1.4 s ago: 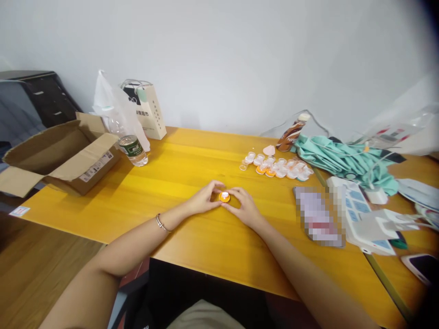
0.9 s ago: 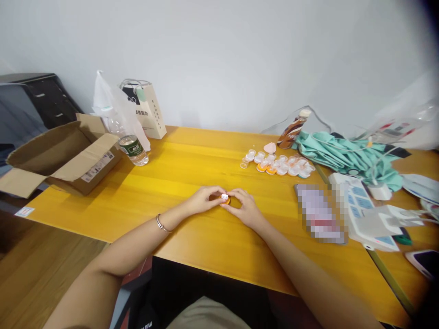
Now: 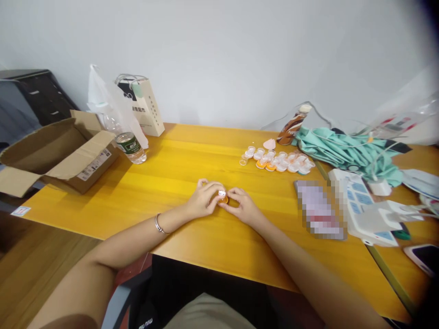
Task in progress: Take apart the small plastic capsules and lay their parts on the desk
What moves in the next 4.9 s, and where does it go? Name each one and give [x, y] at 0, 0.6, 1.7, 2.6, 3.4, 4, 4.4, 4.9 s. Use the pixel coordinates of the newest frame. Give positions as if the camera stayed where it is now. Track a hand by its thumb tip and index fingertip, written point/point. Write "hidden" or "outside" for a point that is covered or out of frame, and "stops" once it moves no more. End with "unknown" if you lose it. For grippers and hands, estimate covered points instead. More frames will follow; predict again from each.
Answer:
orange plastic disc: [224, 199] [219, 212] [219, 213] [222, 202] stops
small white plastic clip: [222, 194] [215, 183] [225, 182] [221, 180] [225, 184] [214, 172] [215, 173] [221, 179]
left hand: [221, 196]/[224, 196] [218, 184]/[213, 182] [222, 184]/[229, 177] [221, 185]/[226, 178] [223, 188]/[226, 184] [216, 177]/[217, 170] [217, 177]/[218, 171] [220, 180]/[226, 176]
right hand: [221, 203]/[221, 200] [222, 220]/[216, 207] [228, 183]/[224, 179] [221, 208]/[221, 198] [226, 183]/[221, 184] [228, 172]/[226, 172] [225, 167]/[224, 167] [226, 180]/[224, 176]

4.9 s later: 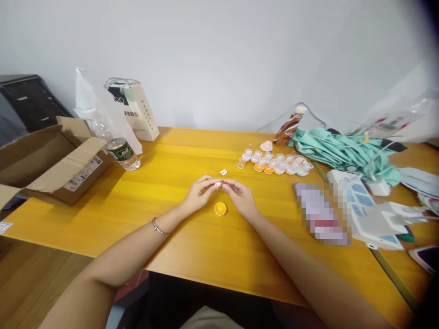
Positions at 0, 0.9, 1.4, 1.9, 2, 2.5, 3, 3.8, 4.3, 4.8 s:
small white plastic clip: [224, 172] [224, 172] [224, 172] [224, 172] [224, 172] [224, 172] [222, 172] [232, 178] [239, 181] [239, 181]
small white plastic clip: hidden hidden hidden hidden hidden [220, 183] [220, 182] [231, 184] [241, 186] [241, 186]
small white plastic clip: [218, 185] [221, 187] [222, 192] [221, 189] [218, 186] [213, 178] [210, 178] [219, 185] [237, 179] [266, 186]
left hand: [217, 186]/[223, 182] [219, 192]/[224, 183] [221, 196]/[225, 191] [221, 193]/[222, 186] [220, 188]/[218, 184] [213, 182]/[211, 177] [212, 180]/[211, 176] [219, 188]/[220, 182] [222, 191]/[221, 185] [220, 191]/[222, 176]
right hand: [223, 185]/[220, 181] [222, 188]/[217, 186] [223, 191]/[218, 190] [222, 187]/[220, 188] [222, 185]/[219, 189] [222, 180]/[221, 181] [220, 175]/[218, 169] [220, 194]/[219, 184] [240, 181]/[239, 182] [267, 185]/[267, 184]

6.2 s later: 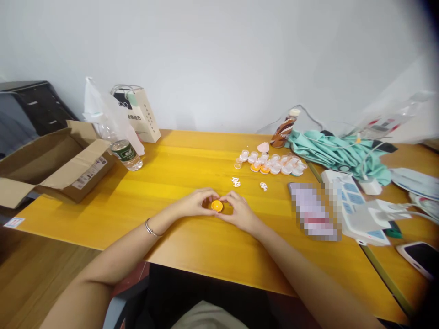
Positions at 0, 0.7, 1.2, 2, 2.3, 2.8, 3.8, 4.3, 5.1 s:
orange plastic disc: [217, 206] [198, 173] [198, 170] stops
left hand: [217, 215]/[221, 202] [200, 177]/[201, 172] [199, 173]/[199, 166] [217, 207]/[219, 205] [219, 205]/[219, 205] [218, 206]/[218, 206] [185, 190]/[188, 188] [222, 209]/[225, 208] [224, 207]/[222, 206]

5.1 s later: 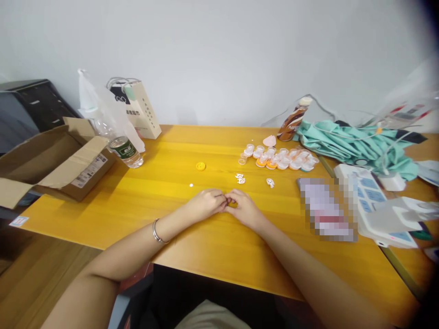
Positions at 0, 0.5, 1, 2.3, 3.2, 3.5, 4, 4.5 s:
left hand: [228, 205]/[225, 204] [186, 185]/[183, 187] [216, 200]/[218, 199] [222, 204]/[222, 202] [222, 203]/[221, 201] [222, 200]/[221, 199] [198, 179]/[196, 179] [173, 178]/[170, 181]

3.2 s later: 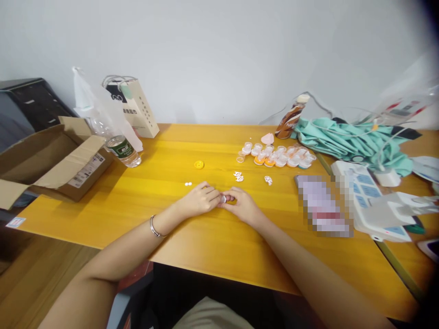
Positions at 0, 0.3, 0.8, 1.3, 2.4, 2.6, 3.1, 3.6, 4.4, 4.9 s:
orange plastic disc: [199, 164] [199, 164] [199, 164] [199, 164] [199, 164] [199, 164] [199, 164] [208, 166] [212, 168] [212, 168]
large white plastic disc: [224, 198] [221, 199] [220, 198] [220, 199] [219, 198] [217, 195] [187, 167] [201, 173] [182, 165] hidden
left hand: [220, 201]/[219, 199] [220, 198]/[220, 197] [196, 177]/[195, 178] [171, 177]/[169, 180] [220, 204]/[222, 195] [219, 201]/[220, 192] [188, 170]/[190, 160] [202, 175]/[207, 169] [183, 167]/[184, 160] [196, 174]/[199, 166]
right hand: [219, 204]/[219, 199] [219, 204]/[218, 198] [219, 204]/[218, 197] [219, 204]/[218, 198] [221, 206]/[217, 188] [223, 209]/[221, 183] [222, 205]/[220, 187] stops

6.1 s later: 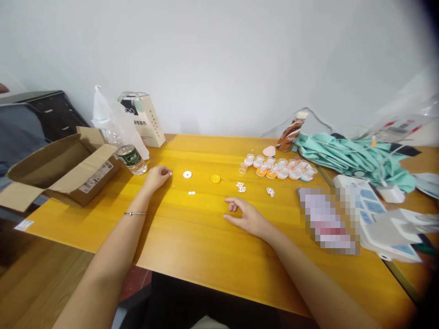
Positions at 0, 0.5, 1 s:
left hand: [170, 173]/[170, 174] [184, 180]/[193, 176] [188, 181]/[196, 176]

